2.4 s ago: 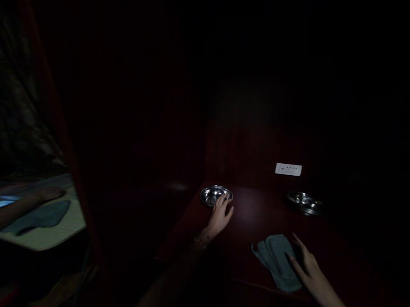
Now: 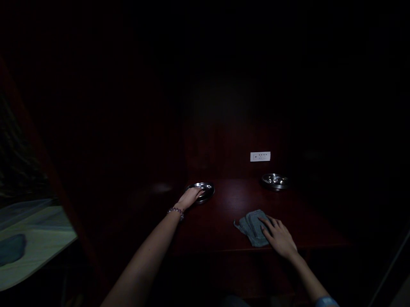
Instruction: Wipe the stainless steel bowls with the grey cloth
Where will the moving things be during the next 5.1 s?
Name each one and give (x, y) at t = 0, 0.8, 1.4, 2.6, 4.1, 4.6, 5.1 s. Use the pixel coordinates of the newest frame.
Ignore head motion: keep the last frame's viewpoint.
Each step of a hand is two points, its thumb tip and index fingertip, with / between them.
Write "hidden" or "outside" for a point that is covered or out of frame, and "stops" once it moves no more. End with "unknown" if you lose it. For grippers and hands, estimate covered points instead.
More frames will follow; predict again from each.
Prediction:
stainless steel bowl: (201, 191) (215, 174) (238, 210) (228, 214) (235, 216) (237, 218) hidden
grey cloth: (254, 227) (254, 227) (254, 227) (257, 229) (280, 228) (257, 200) (235, 213)
left hand: (204, 192)/(205, 193) (218, 190)/(219, 190) (238, 229)/(238, 232) (226, 231)/(227, 234) (221, 209)/(223, 209) (219, 210)/(224, 206) unknown
right hand: (263, 229)/(260, 220) (263, 228)/(260, 218) (263, 227)/(260, 219) (263, 243)/(255, 225) (281, 244)/(275, 228) (257, 216)/(258, 199) (223, 225)/(220, 210)

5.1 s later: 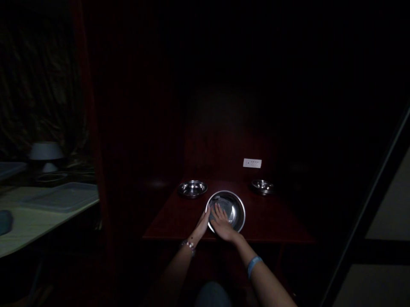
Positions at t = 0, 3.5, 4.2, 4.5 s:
stainless steel bowl: hidden (219, 203) (212, 197) (206, 195)
grey cloth: (224, 211) (232, 210) (240, 205) (237, 220)
right hand: (212, 220)/(211, 207) (228, 210)/(226, 209) (243, 203)/(237, 201) (246, 218)/(238, 207)

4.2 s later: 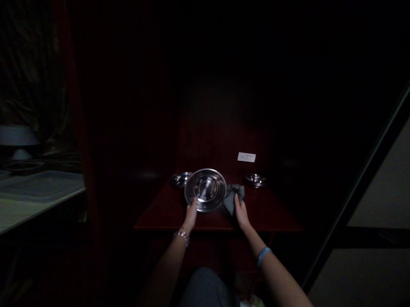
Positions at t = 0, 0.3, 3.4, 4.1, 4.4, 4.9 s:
stainless steel bowl: (206, 189) (199, 187) hidden (209, 191) (213, 194) (212, 194)
grey cloth: (233, 197) (229, 211) (236, 217) (252, 197) (213, 204) (219, 204)
right hand: (236, 195)/(231, 193) (239, 209)/(232, 199) (232, 241)/(227, 214) (259, 204)/(257, 195) (220, 216)/(208, 202) (218, 222)/(213, 212)

